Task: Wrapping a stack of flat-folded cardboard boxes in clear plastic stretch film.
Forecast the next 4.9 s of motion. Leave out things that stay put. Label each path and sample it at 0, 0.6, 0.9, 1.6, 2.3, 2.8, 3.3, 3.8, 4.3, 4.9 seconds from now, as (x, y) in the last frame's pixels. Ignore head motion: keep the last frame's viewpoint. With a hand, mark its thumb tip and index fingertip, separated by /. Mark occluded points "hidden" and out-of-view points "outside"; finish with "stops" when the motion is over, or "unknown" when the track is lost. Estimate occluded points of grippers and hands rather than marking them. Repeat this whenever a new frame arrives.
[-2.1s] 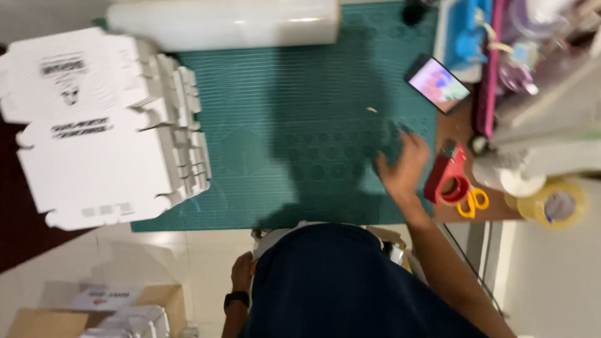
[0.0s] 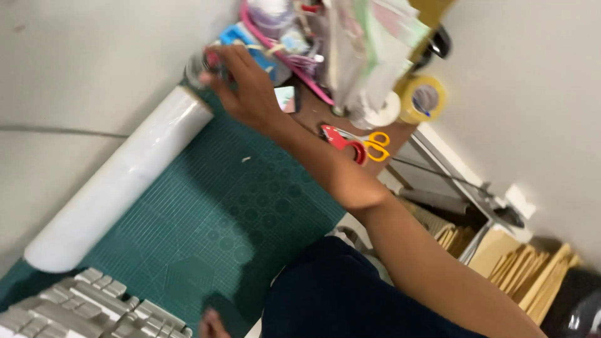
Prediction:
glass soda bottle with red straw: (202, 66) (439, 146) (429, 134) (422, 120) (414, 120) stops
roll of clear stretch film: (120, 178) (137, 177) (135, 176) (137, 175) (133, 177) (131, 185) (123, 180) (115, 182) (113, 181) (117, 178)
left hand: (217, 317)/(213, 315) (153, 195)/(111, 175) (151, 191)/(118, 172) (143, 194)/(110, 175) (149, 197)/(117, 190) (153, 209)/(126, 200) (133, 198)/(124, 197) (118, 200)/(108, 201) (100, 200)/(105, 202) (114, 216)/(94, 216)
right hand: (204, 76)/(206, 55) (448, 143)/(454, 143) (440, 141)/(445, 132) (430, 117)/(427, 116) (411, 162)/(432, 152) (235, 161)/(224, 147) (198, 121)/(198, 120) (199, 129)/(203, 127) (196, 128)/(200, 126) (200, 124)/(203, 122)

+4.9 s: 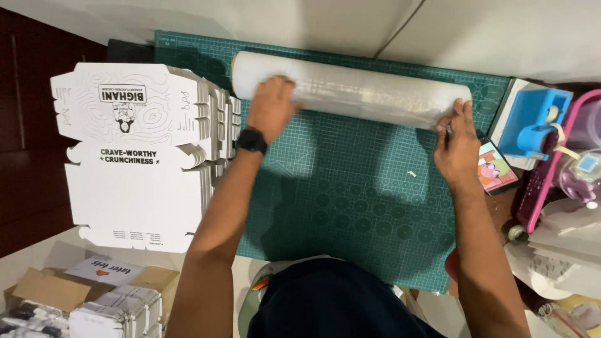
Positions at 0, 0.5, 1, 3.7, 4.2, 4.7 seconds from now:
left hand: (302, 101)/(296, 87) (275, 86)/(273, 75) (272, 75)/(271, 77) unknown

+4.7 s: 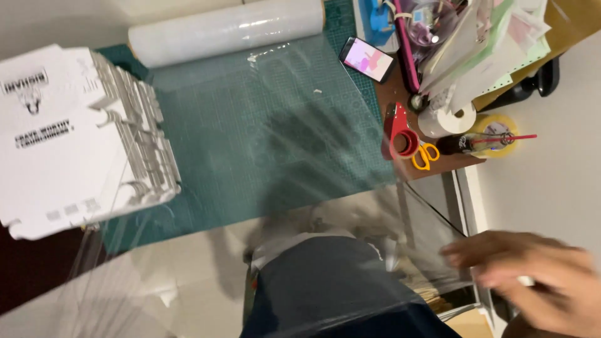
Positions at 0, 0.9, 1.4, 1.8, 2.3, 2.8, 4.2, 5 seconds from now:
roll of clear stretch film: (227, 31) (227, 31) (227, 31) (227, 31) (227, 31) (227, 31) (227, 31) (245, 100)
right hand: (491, 268)/(471, 278) (358, 261)/(356, 259) (343, 225)/(338, 220) (356, 197)/(363, 191) (354, 196)/(358, 197) (357, 194)/(358, 197) (361, 210)/(362, 214) (349, 197)/(355, 191)

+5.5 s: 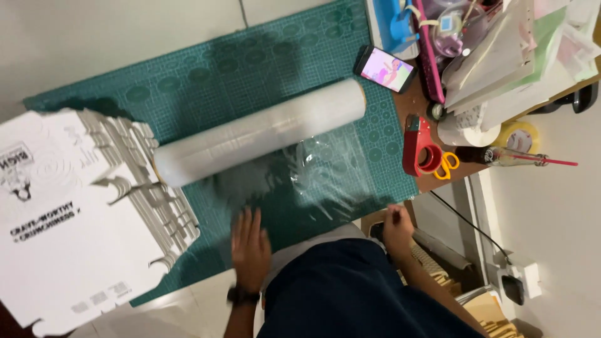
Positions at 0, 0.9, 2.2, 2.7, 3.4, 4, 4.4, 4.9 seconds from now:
roll of clear stretch film: (260, 132) (232, 38) (229, 43) stops
bundle of flat white printed boxes: (56, 223) (56, 223) (56, 223) (56, 223) (116, 170) (114, 170) (128, 174) (143, 177)
left hand: (263, 230)/(257, 210) (238, 57)/(233, 28) (255, 254)/(245, 244) (137, 310)/(142, 300) (71, 316)/(65, 303) (35, 319)/(43, 307) (61, 318)/(75, 323) (133, 296)/(148, 281)
right hand: (389, 208)/(387, 208) (385, 145)/(385, 141) (351, 148)/(350, 143) (281, 137)/(276, 136) outside/(31, 114) outside/(16, 108) outside/(38, 114) outside/(26, 118)

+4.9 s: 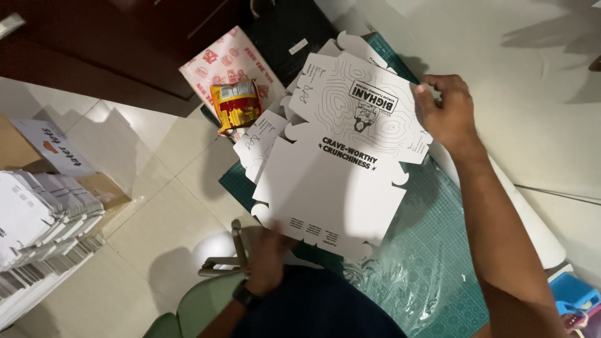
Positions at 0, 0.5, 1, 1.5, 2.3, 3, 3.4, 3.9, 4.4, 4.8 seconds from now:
bundle of flat white printed boxes: (346, 153) (329, 155) (311, 158) (312, 161) (314, 168) (403, 294) (420, 260) (418, 244) (408, 237) (417, 240)
left hand: (283, 227)/(293, 227) (269, 230)/(280, 215) (229, 199)/(247, 203) (235, 204)/(249, 195) (240, 198)/(244, 207) (371, 256)/(350, 240) (403, 229)/(373, 213) (407, 209)/(374, 196) (394, 201)/(372, 194) (382, 197)/(366, 186)
right hand: (416, 82)/(420, 96) (400, 98)/(407, 113) (365, 108)/(379, 106) (358, 102)/(376, 111) (360, 108)/(381, 107) (483, 332)/(459, 323) (488, 302)/(466, 297) (482, 272)/(463, 271) (467, 269)/(452, 272) (478, 273)/(458, 272)

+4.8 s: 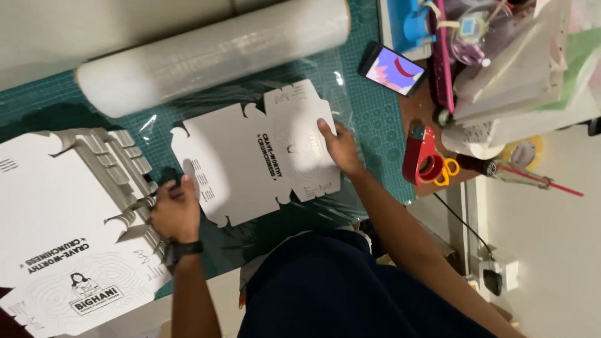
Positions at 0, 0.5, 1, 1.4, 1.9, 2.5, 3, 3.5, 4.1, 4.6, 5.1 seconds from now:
flat white printed box blank: (64, 239) (64, 239) (64, 239) (64, 239) (64, 239) (64, 239) (64, 239) (63, 241) (71, 234) (71, 226) (82, 218)
left hand: (192, 177)/(177, 184) (206, 187)/(192, 189) (208, 183)/(195, 182) (203, 185)/(194, 182) (204, 187)/(193, 185) (199, 189)/(188, 187) (197, 293)/(199, 286) (107, 321)/(107, 303) (94, 329)/(98, 320) (36, 326)/(43, 313) (36, 332)/(14, 337)
right hand: (314, 118)/(320, 124) (317, 120)/(323, 126) (325, 148)/(334, 140) (320, 153)/(330, 143) (340, 140)/(344, 136) (360, 137)/(372, 137) (289, 162)/(292, 155) (88, 192)/(108, 192) (136, 253)/(155, 232) (150, 274)/(162, 259) (169, 233)/(178, 227)

